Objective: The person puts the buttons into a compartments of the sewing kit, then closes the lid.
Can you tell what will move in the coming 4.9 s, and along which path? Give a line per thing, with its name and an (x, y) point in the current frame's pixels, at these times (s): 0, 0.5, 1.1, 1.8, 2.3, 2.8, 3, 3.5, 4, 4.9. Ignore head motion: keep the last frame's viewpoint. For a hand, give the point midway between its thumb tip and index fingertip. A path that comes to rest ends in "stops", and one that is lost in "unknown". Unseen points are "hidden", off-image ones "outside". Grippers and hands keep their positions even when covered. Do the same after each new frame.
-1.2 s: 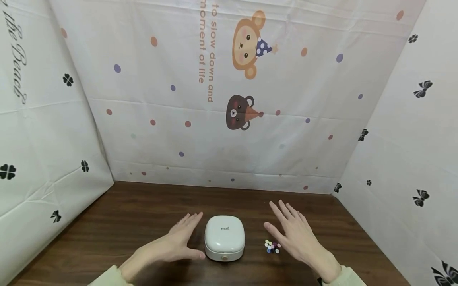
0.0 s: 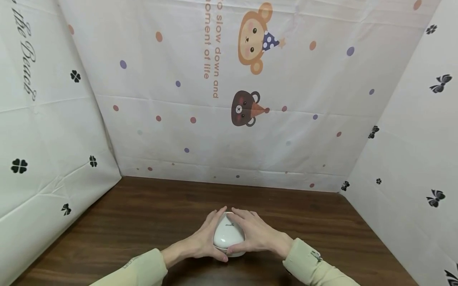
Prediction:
right hand: (228, 235) (227, 234) (229, 235) (229, 237) (231, 237) (233, 237) (233, 233) (234, 212) (241, 192) (255, 199)

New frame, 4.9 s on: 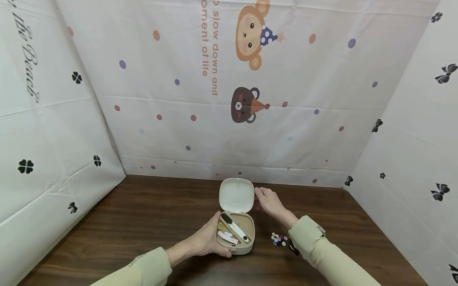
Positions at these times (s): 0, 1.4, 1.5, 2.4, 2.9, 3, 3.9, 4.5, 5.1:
pale yellow button: (273, 234) hidden hidden hidden hidden hidden (268, 227) (263, 219) (258, 214)
right hand: (256, 195) (275, 236) (275, 237) (274, 238) (275, 240) (275, 239) (270, 231) (266, 222) (260, 216)

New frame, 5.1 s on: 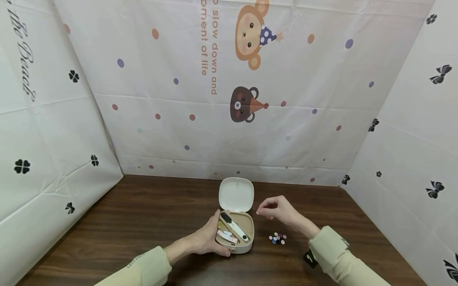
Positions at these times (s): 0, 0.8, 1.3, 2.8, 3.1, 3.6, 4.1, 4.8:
pale yellow button: (258, 213) (248, 213) (242, 213) (239, 214) (236, 214) stops
right hand: (260, 215) (250, 215) (244, 215) (242, 217) (239, 217) (236, 217) (249, 217) (271, 238)

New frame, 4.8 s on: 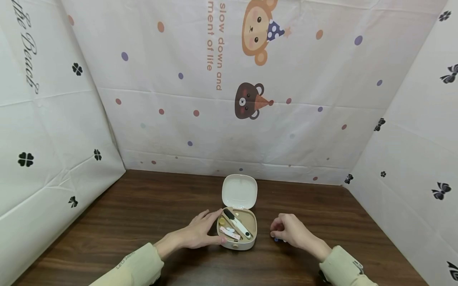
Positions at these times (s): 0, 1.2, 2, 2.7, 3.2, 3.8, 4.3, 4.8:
pale pink button: (273, 234) (273, 234) (262, 220) (252, 214) (245, 211) (241, 214) stops
right hand: (273, 236) (275, 237) (265, 223) (254, 217) (247, 215) (244, 217) (255, 216) (278, 241)

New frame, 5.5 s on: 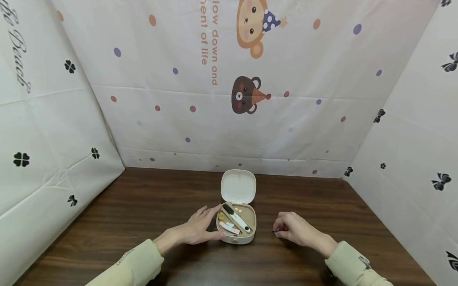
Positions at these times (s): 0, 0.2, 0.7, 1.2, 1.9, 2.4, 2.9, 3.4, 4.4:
blue button: (276, 233) (275, 232) (272, 223) (265, 216) (246, 211) (243, 212) stops
right hand: (277, 237) (277, 236) (274, 228) (266, 220) (247, 215) stops

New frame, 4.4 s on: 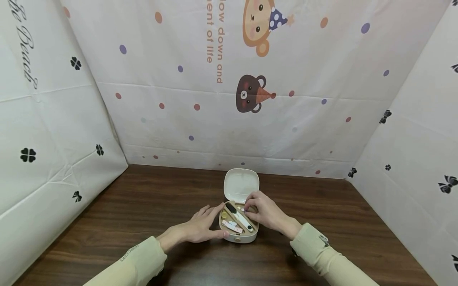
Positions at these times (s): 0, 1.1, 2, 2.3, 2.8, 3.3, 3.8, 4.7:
right hand: (246, 215) (249, 215) (277, 222) (281, 224) (282, 227) stops

